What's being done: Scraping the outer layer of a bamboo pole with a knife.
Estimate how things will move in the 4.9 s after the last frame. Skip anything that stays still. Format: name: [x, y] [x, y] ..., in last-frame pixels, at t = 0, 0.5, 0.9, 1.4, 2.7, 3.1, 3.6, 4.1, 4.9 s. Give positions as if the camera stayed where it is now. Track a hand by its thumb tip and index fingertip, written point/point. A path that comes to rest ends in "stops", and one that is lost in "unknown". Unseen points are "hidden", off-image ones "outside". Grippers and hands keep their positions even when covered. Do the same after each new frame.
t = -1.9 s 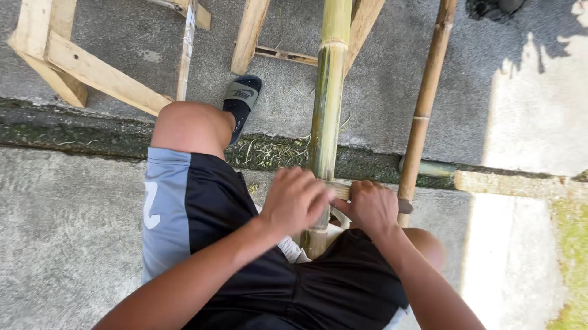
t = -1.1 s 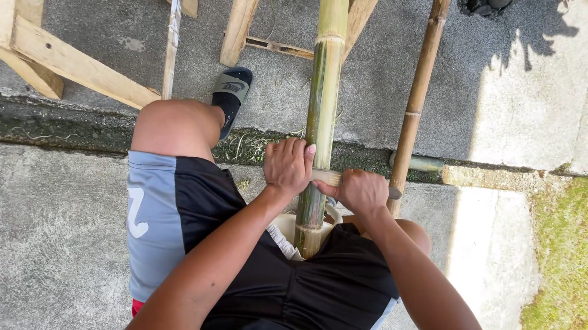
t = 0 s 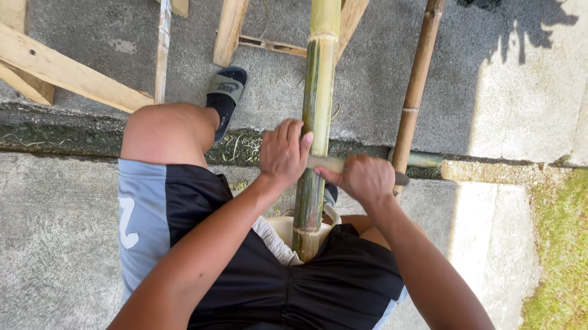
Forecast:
knife with dark wooden handle: [333, 165] [331, 171] [329, 179] [330, 177] [330, 163] [327, 175] [324, 165] [324, 158] [329, 131]
left hand: [309, 134]/[300, 123] [306, 143]/[298, 131] [302, 150]/[294, 134] [303, 148]/[298, 135] [305, 132]/[301, 132] [302, 147]/[298, 139] [297, 137]/[295, 129] [297, 126]/[296, 121] [302, 96]/[299, 93]
right hand: [316, 174]/[354, 182] [314, 182]/[355, 190] [314, 190]/[356, 199] [313, 189]/[357, 197] [312, 173]/[351, 184] [309, 187]/[353, 197] [306, 176]/[349, 182] [307, 167]/[350, 180] [311, 139]/[356, 152]

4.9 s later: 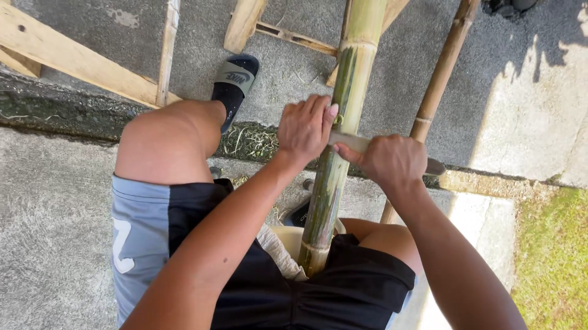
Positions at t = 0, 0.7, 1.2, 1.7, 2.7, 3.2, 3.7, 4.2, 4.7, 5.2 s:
knife with dark wooden handle: [356, 144] [362, 104] [372, 71] [377, 45] [348, 155] [347, 145] [350, 124] [354, 98] [363, 60] [407, 149]
green, partly scraped bamboo pole: [347, 110] [347, 110] [347, 110] [347, 110] [347, 110] [347, 110] [347, 110] [347, 110] [347, 110] [329, 117]
left hand: [333, 103]/[327, 97] [340, 64]/[334, 61] [350, 18]/[346, 13] unknown
right hand: [335, 150]/[382, 169] [341, 116]/[389, 135] [352, 78]/[401, 92] [355, 55]/[407, 71] [327, 162]/[370, 181] [329, 148]/[372, 165] [331, 127]/[377, 147] [335, 100]/[381, 123] [344, 70]/[388, 94] [398, 149]/[386, 174]

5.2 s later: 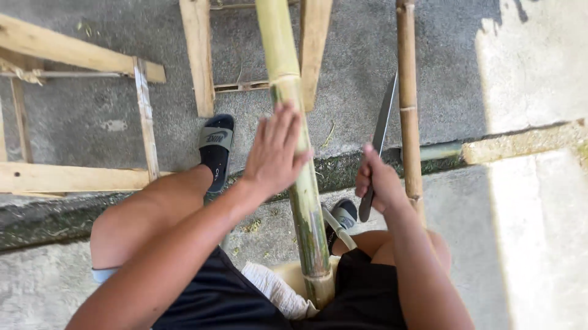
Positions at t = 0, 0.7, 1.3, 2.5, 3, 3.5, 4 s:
knife with dark wooden handle: [379, 142] [346, 187] [326, 208] [320, 199] [321, 195] [311, 198] [325, 183]
green, partly scraped bamboo pole: [296, 142] [363, 138] stops
left hand: [310, 147]/[292, 109] [347, 248]/[341, 244] [323, 184]/[309, 163] [313, 175]/[303, 155] [316, 172]/[306, 156] [307, 176]/[299, 154] [317, 157]/[309, 136]
right hand: [370, 145]/[369, 172] [345, 194]/[354, 204] [309, 219]/[332, 213] [304, 213]/[330, 205] [305, 213]/[331, 205] [301, 206]/[327, 198] [307, 201]/[332, 195]

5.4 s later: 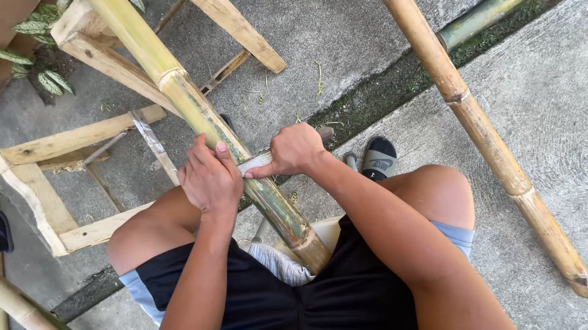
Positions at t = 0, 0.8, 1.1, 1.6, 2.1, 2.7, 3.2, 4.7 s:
knife with dark wooden handle: [259, 161] [259, 157] [262, 156] [258, 153] [252, 147] [240, 121] [228, 89] [352, 145]
green, partly scraped bamboo pole: [204, 122] [204, 122] [204, 122] [204, 122] [204, 122] [204, 122] [204, 122] [258, 169]
left hand: [220, 144]/[201, 134] [222, 139]/[204, 128] [224, 144]/[203, 131] [221, 132]/[202, 120] [212, 125]/[199, 117] [200, 101]/[184, 92] [186, 63]/[166, 55] [359, 236]/[351, 230]
right hand: [251, 182]/[293, 161] [249, 178]/[290, 155] [252, 180]/[294, 158] [248, 170]/[290, 151] [240, 163]/[280, 142] [229, 143]/[274, 122] [219, 107]/[260, 85] [335, 155]/[346, 160]

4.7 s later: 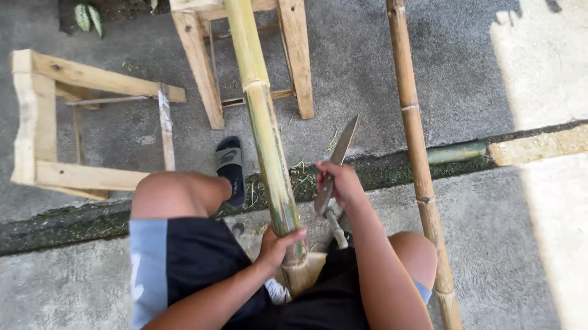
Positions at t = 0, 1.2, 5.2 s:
knife with dark wooden handle: [336, 163] [316, 173] [314, 198]
green, partly scraped bamboo pole: [266, 138] [277, 139] [276, 120]
right hand: [320, 163]/[325, 172] [301, 197]/[307, 195] [295, 228]/[308, 226]

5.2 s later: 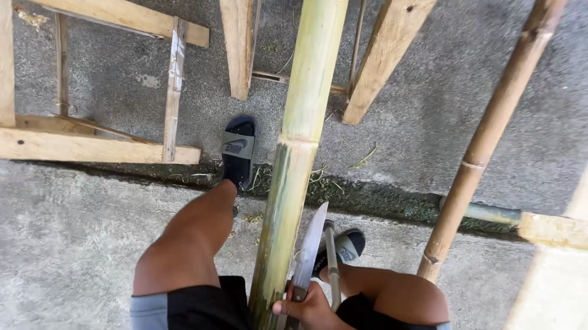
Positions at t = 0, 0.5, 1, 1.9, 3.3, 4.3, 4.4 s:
knife with dark wooden handle: [306, 268] [321, 290] outside outside outside outside outside
green, partly scraped bamboo pole: [290, 179] [305, 202] [310, 259] [296, 219] [303, 178] stops
right hand: [276, 305]/[290, 304] [296, 313]/[307, 312] outside outside outside outside/[342, 329] outside/[342, 328]

